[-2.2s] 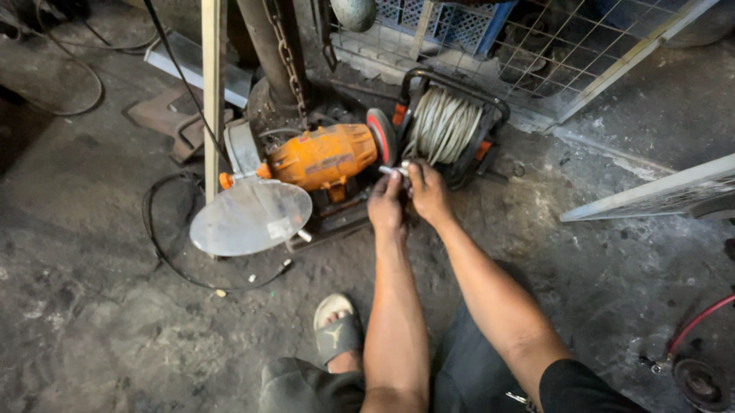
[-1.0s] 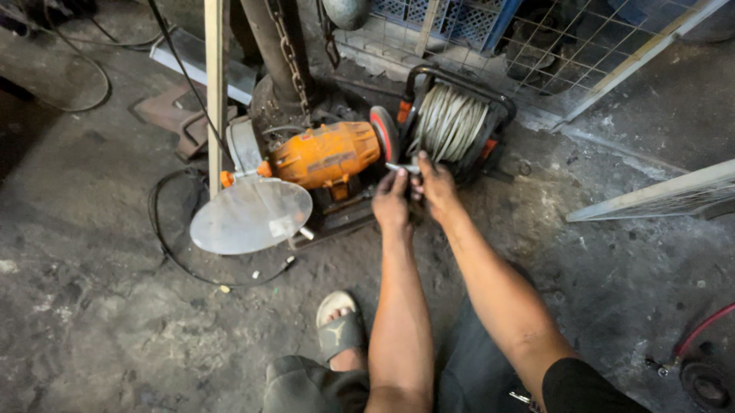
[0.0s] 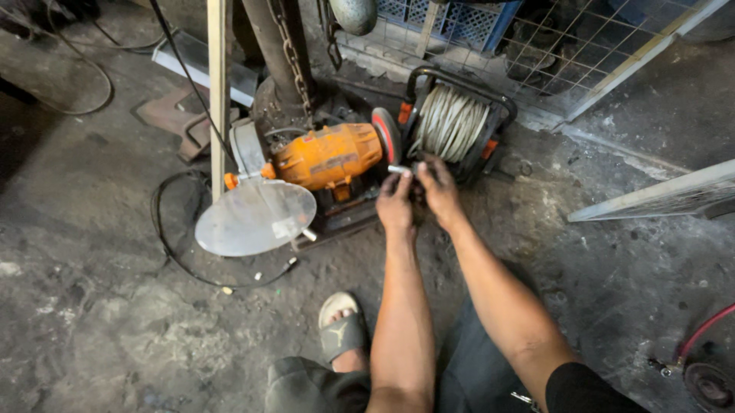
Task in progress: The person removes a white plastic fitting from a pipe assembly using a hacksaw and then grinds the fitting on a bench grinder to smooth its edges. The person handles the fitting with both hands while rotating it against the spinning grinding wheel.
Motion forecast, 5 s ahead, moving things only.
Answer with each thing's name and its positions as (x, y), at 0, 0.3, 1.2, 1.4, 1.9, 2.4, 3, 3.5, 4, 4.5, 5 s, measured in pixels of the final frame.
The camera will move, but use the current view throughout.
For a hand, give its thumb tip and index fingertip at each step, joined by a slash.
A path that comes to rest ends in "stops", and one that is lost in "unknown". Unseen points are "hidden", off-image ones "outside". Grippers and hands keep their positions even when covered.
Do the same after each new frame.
right hand: (423, 165)/(418, 161) (415, 167)/(414, 163) (416, 161)/(413, 176) (416, 157)/(413, 174) (416, 155)/(414, 172) (415, 161)/(415, 172) (409, 155)/(407, 174) (419, 171)/(417, 179) (408, 162)/(410, 172) (412, 162)/(415, 172) (419, 162)/(415, 170)

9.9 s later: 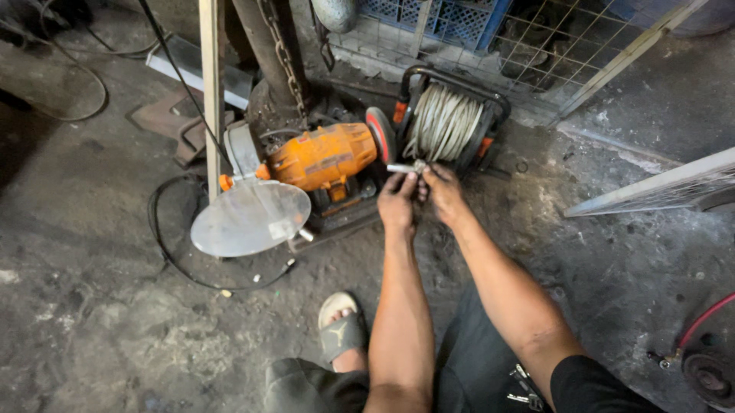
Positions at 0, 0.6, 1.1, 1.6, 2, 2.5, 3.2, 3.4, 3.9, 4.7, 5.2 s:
right hand: (421, 163)/(413, 166) (409, 156)/(403, 163) (421, 158)/(411, 166) (413, 152)/(407, 166) (419, 164)/(419, 170) (418, 163)/(419, 171) (416, 160)/(415, 166) (423, 165)/(423, 170) (422, 174)/(422, 176) (415, 180)/(417, 181) (411, 179)/(414, 183)

